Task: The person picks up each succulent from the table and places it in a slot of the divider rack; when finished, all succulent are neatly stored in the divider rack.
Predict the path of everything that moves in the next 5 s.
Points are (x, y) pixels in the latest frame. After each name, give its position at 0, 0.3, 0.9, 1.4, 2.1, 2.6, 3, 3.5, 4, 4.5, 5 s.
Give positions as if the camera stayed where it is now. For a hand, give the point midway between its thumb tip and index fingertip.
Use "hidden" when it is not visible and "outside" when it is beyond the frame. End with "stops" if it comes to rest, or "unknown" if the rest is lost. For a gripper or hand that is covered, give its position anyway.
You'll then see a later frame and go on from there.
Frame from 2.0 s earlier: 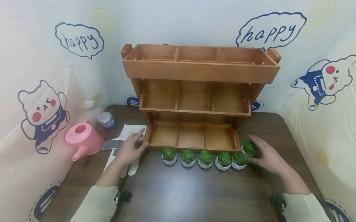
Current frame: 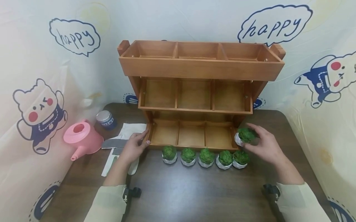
green succulent in white pot: (244, 137) (238, 135) (227, 135) (219, 136) (215, 139) stops
right hand: (240, 135) (232, 133) (222, 133) (213, 135) (208, 138) (211, 139) (214, 139) (219, 141) (226, 145) (231, 151) (235, 154)

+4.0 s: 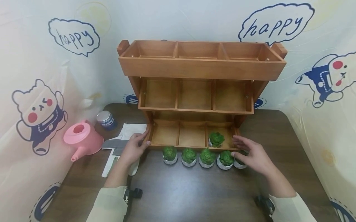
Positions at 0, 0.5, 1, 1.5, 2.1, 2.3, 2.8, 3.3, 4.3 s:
green succulent in white pot: (240, 163) (240, 163) (240, 163) (241, 160) (243, 158) (243, 156) (241, 152) (236, 147) (217, 140)
right hand: (227, 146) (232, 151) (236, 154) (239, 153) (239, 152) (239, 153) (237, 150) (231, 145) (212, 139)

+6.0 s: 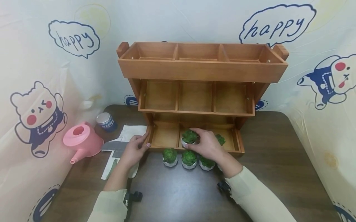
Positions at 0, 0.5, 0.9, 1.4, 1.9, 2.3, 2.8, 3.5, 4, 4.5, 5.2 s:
right hand: (182, 137) (180, 136) (179, 138) (180, 140) (182, 139) (186, 139) (191, 140) (200, 146) (206, 151) (213, 154) (222, 158)

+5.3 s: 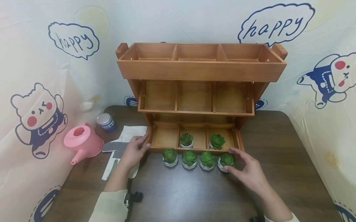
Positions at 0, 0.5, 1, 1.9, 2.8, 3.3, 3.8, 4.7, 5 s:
green succulent in white pot: (226, 163) (226, 163) (226, 163) (225, 163) (224, 156) (221, 152) (212, 150) (198, 146) (192, 145)
right hand: (223, 158) (222, 162) (221, 161) (221, 161) (220, 154) (215, 150) (207, 148) (191, 144) (186, 144)

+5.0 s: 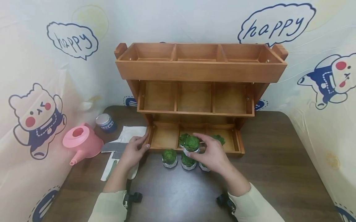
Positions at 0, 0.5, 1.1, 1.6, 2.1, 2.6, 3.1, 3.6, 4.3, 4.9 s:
green succulent in white pot: (191, 146) (181, 145) (171, 143) (165, 139) (160, 136) (157, 135) (155, 139) stops
right hand: (185, 145) (175, 143) (164, 141) (158, 137) (153, 133) (151, 133) (148, 138) (150, 138) (154, 139) (160, 141)

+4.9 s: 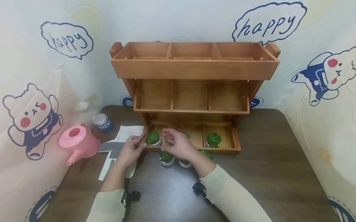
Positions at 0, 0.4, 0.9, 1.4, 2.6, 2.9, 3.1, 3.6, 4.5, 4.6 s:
right hand: (157, 139) (161, 141) (171, 142) (181, 145) (198, 155) (200, 157) (200, 157) (198, 160) (200, 157) (200, 156)

